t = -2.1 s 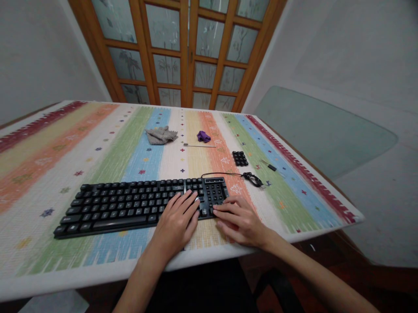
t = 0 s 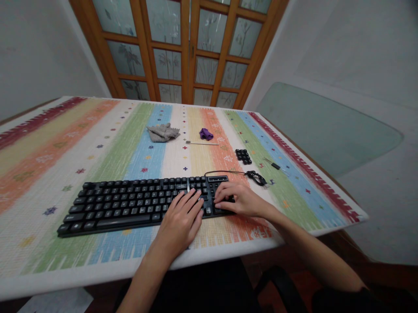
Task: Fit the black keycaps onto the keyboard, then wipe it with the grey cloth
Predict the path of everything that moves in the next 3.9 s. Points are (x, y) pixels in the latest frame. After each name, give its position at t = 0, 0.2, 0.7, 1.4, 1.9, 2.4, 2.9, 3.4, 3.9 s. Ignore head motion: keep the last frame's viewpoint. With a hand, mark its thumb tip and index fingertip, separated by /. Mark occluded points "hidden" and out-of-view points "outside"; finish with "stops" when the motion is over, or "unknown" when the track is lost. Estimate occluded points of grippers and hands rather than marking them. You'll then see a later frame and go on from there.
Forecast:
black keycap: (245, 163) (245, 163) (245, 163) (245, 163) (245, 163) (245, 163) (225, 198) (223, 201) (222, 201)
right hand: (216, 205)/(216, 207) (218, 203)/(215, 207) (217, 205)/(215, 210) (220, 209)/(216, 204) (249, 161)/(245, 160) (246, 165)/(245, 167) (225, 203)/(224, 205) (223, 204)/(221, 207) (223, 204)/(221, 207)

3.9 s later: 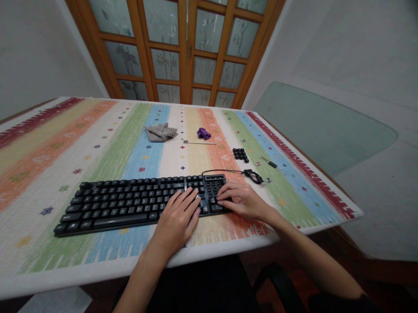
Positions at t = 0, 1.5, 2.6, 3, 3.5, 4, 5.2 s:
black keycap: (246, 161) (246, 161) (225, 197) stops
right hand: (220, 203)/(217, 205) (252, 160)/(250, 159) (226, 203)/(224, 205) (228, 202)/(222, 203) (224, 210)/(225, 205) (223, 212)/(225, 206) (248, 161)/(246, 161)

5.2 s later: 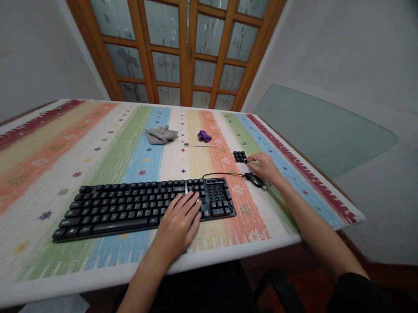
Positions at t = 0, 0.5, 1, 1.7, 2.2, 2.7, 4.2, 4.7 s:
black keycap: (246, 161) (234, 172) (223, 196) (223, 196) (223, 196) (224, 198) hidden hidden
right hand: (248, 164)/(246, 164) (238, 174)/(236, 173) (225, 197)/(221, 200) (226, 198)/(221, 201) (236, 207)/(222, 202) (230, 205)/(221, 200) stops

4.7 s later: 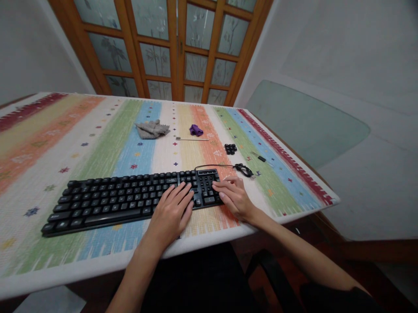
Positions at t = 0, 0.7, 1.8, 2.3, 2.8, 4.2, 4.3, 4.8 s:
black keycap: (233, 152) (233, 152) (232, 152) (208, 185) stops
right hand: (221, 193)/(211, 188) (240, 158)/(234, 156) (234, 154)/(231, 152) (211, 188)/(207, 188) (211, 189)/(205, 191) (232, 154)/(228, 153) stops

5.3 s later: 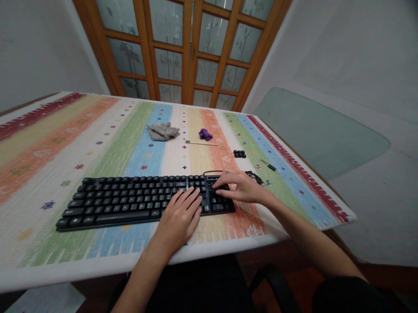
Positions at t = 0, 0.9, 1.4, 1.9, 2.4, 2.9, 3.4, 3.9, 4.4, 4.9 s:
black keycap: (236, 156) (236, 156) (236, 156) (236, 156) (235, 155) (217, 173) (210, 188) stops
right hand: (217, 192)/(214, 192) (213, 203)/(211, 200) (213, 205)/(211, 199) (239, 156)/(236, 153) (237, 158)/(235, 159) (220, 174)/(220, 175) (211, 190)/(210, 191) (211, 191)/(210, 194) (208, 198)/(210, 198) (244, 157)/(240, 156)

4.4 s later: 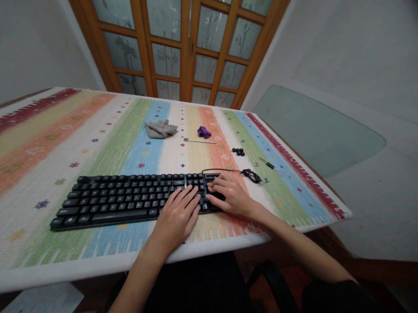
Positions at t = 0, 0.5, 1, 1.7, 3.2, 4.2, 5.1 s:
black keycap: (239, 153) (239, 153) (239, 153) (217, 183) stops
black keycap: (243, 154) (243, 154) (243, 154) (243, 154) (243, 154) (244, 153) (222, 184)
right hand: (206, 196)/(209, 196) (243, 155)/(240, 153) (240, 156)/(238, 156) (218, 186)/(218, 187) (216, 190)/(215, 197) (244, 156)/(242, 154) (223, 188)/(221, 189)

